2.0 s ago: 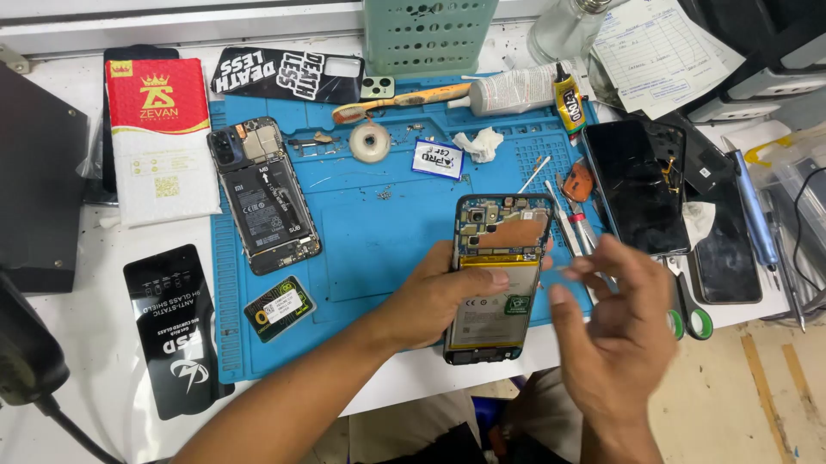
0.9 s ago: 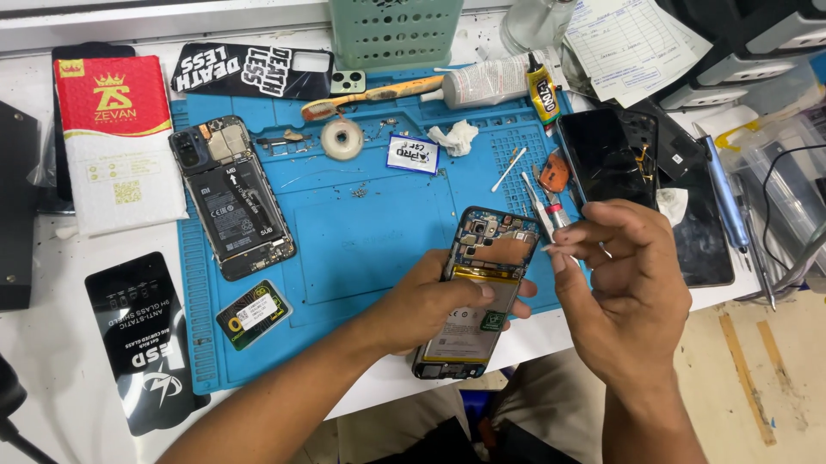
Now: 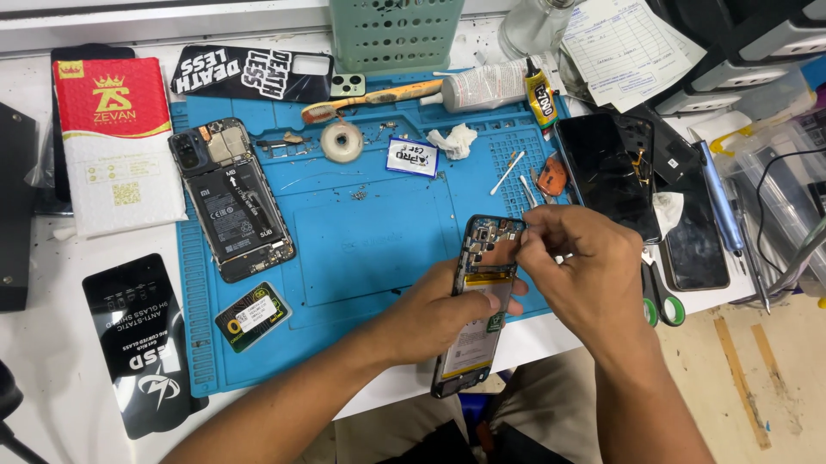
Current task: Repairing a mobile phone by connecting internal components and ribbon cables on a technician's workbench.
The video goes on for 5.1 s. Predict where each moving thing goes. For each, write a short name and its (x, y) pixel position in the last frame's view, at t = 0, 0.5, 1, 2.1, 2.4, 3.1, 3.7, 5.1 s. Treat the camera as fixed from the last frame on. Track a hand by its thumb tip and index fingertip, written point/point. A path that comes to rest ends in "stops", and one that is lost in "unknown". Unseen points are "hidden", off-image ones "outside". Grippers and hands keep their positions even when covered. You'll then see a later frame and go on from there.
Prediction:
left hand: (498, 299)/(524, 264) (494, 294)/(522, 264) (498, 295)/(526, 271) (493, 295)/(523, 278) (489, 300)/(520, 271) (492, 301)/(522, 278) (488, 302)/(518, 296) (494, 301)/(523, 285)
right hand: (534, 235)/(527, 221) (541, 231)/(535, 213) (532, 232)/(525, 218) (537, 242)/(522, 222) (533, 241)/(519, 222) (532, 246)/(521, 221) (531, 253)/(525, 232) (535, 259)/(527, 245)

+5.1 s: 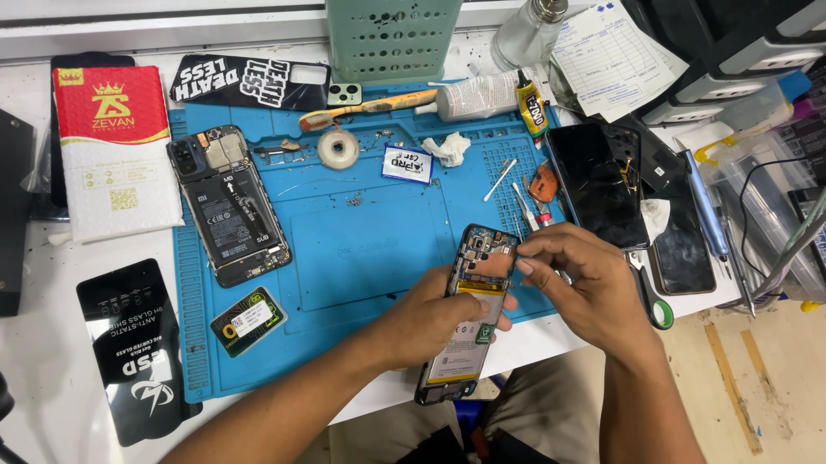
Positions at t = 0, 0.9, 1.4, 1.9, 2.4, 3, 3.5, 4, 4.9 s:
left hand: (487, 304)/(516, 289) (488, 304)/(514, 288) (487, 304)/(513, 276) (489, 303)/(519, 275) (495, 303)/(520, 273) (486, 308)/(517, 290) (487, 317)/(514, 319) (495, 274)/(528, 277) (479, 276)/(513, 265)
right hand: (527, 263)/(520, 249) (531, 268)/(518, 254) (541, 270)/(524, 247) (550, 301)/(523, 275) (537, 296)/(511, 271) (536, 302)/(517, 282) (526, 306)/(508, 278) (546, 296)/(539, 275) (550, 290)/(563, 272)

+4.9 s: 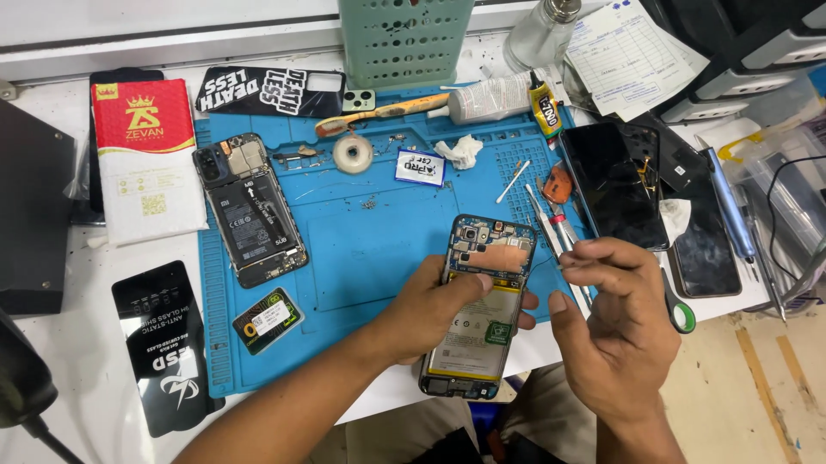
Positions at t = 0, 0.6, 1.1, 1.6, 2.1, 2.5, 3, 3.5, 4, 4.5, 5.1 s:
opened phone with white and yellow battery: (479, 307) (485, 319) (483, 326) (476, 325) (473, 319) (471, 316) (471, 313) (462, 306) (404, 318) (402, 330) (409, 338)
phone motherboard with copper shield: (493, 247) (508, 266) (515, 276) (504, 273) (481, 258) (479, 255) (490, 256) (506, 226) (510, 191) (509, 189) (535, 189)
left hand: (490, 279)/(525, 267) (502, 298)/(533, 286) (512, 304)/(536, 312) (498, 305)/(518, 314) (485, 295)/(492, 302) (483, 292)/(488, 300) (485, 274)/(486, 278) (485, 287)/(494, 277) (431, 304)/(437, 280) (428, 318)/(436, 295) (432, 328)/(443, 304)
right hand: (561, 293)/(575, 275) (564, 264)/(573, 245) (524, 308)/(500, 234) (528, 315)/(501, 240) (513, 281)/(487, 236) (519, 281)/(494, 238) (524, 266)/(519, 263) (545, 240)/(545, 227) (541, 193)/(536, 188) (534, 198)/(534, 195) (556, 209)/(552, 200)

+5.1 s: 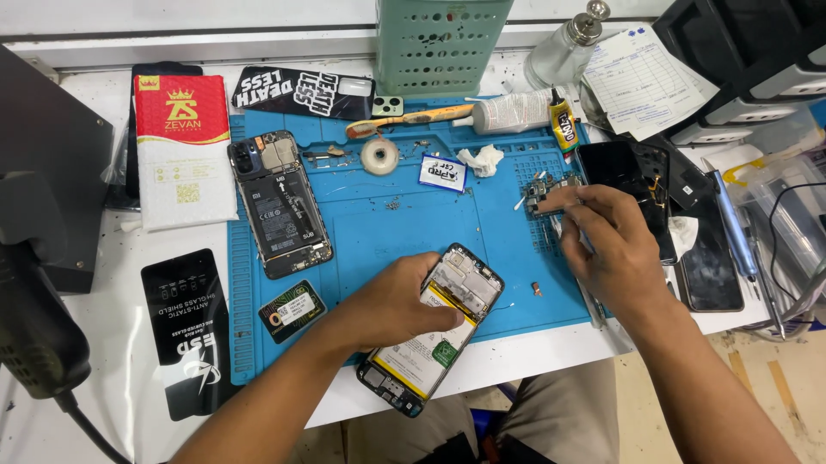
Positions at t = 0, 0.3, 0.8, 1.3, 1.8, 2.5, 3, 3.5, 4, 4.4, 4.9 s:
opened phone with white and yellow battery: (431, 330) (431, 329) (427, 324) (426, 322) (426, 322) (423, 299) (438, 289) (427, 296) stops
phone motherboard with copper shield: (552, 196) (549, 169) (527, 126) (520, 126) stops
small packet with blue-bordered white label: (443, 173) (443, 173) (443, 173) (443, 173) (443, 173) (436, 167) (439, 169) (453, 197) (427, 241) (438, 251) (436, 257)
scissors with black and green handles: (670, 304) (670, 304) (670, 304) (670, 304) (670, 304) (670, 304) (670, 304) (670, 304) (670, 304) (679, 298) (681, 317)
left hand: (453, 321)/(462, 300) (453, 321)/(464, 297) (452, 315)/(458, 292) (451, 313)/(458, 294) (450, 313)/(456, 294) (458, 296)/(427, 243) (465, 313)/(428, 232) (475, 299)/(417, 228) (428, 237)/(429, 236) (442, 265)/(430, 245) (443, 260)/(437, 256)
right hand: (571, 216)/(569, 207) (574, 172)/(574, 164) (548, 119)/(543, 97) (535, 117)/(527, 96) (534, 115)/(528, 101) (443, 180)/(448, 153) (442, 178)/(440, 150) (453, 185)/(453, 185) (593, 218)/(577, 205) (666, 321)/(675, 322) (677, 350)/(700, 335)

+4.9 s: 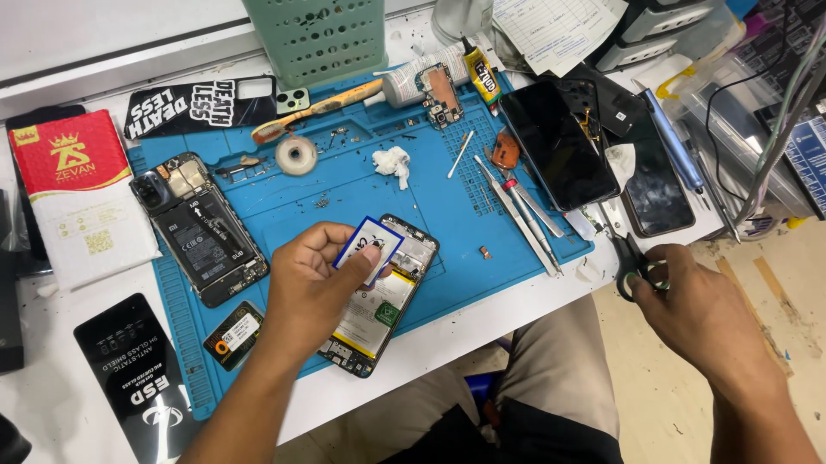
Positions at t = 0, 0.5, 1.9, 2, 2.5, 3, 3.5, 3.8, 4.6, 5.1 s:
small packet with blue-bordered white label: (368, 250) (373, 257) (618, 247) (596, 249) (497, 247) (475, 257) (471, 256) (470, 257) (468, 257) (462, 260)
scissors with black and green handles: (625, 253) (653, 267) (732, 230) (705, 254) (562, 341) (532, 342) (529, 338) (529, 343) (531, 345) (651, 316)
left hand: (377, 251)/(371, 248) (382, 258)/(374, 254) (606, 249)/(602, 254) (596, 249)/(603, 257) (499, 249)/(500, 231) (485, 259)/(488, 242) (481, 258)/(485, 243) (480, 256)/(482, 245) (479, 258)/(481, 247) (471, 253)/(473, 246)
right hand: (637, 282)/(658, 261) (664, 307)/(677, 276) (711, 278)/(695, 255) (687, 316)/(667, 287) (567, 390)/(528, 343) (544, 384)/(517, 344) (541, 385)/(522, 341) (539, 387)/(517, 348) (537, 391)/(518, 353) (653, 363)/(653, 337)

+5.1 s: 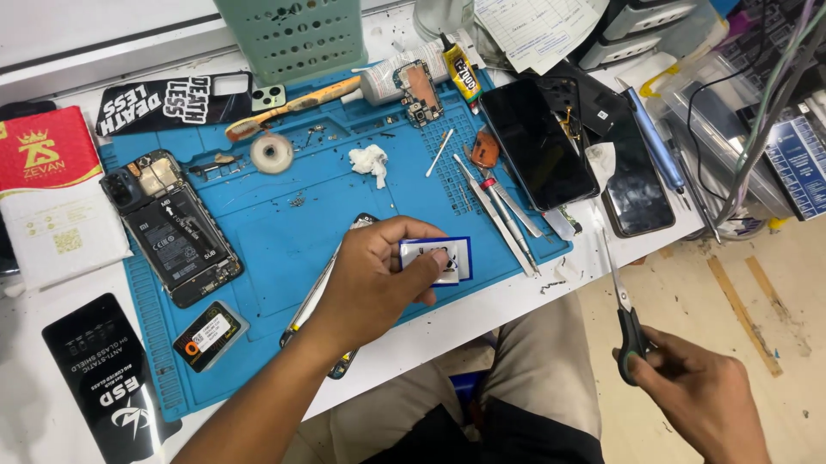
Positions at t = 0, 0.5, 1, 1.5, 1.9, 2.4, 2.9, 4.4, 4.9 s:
small packet with blue-bordered white label: (435, 260) (436, 266) (445, 258) (442, 260) (442, 256) (444, 249) (457, 247) (395, 245) (375, 235)
scissors with black and green handles: (627, 317) (614, 254) stops
left hand: (444, 253)/(448, 246) (441, 261)/(450, 252) (453, 275)/(459, 247) (447, 279)/(457, 239) (449, 282)/(449, 223) (444, 277)/(451, 225) (455, 279)/(454, 216) (392, 245)/(405, 231) (372, 238)/(388, 217)
right hand: (633, 363)/(634, 337) (628, 294)/(638, 297) (599, 268)/(591, 263) (470, 249)/(456, 248) (462, 242)/(452, 250) (463, 235)/(458, 246) (471, 228)/(470, 246) (420, 241)/(410, 267) (409, 261)/(389, 263)

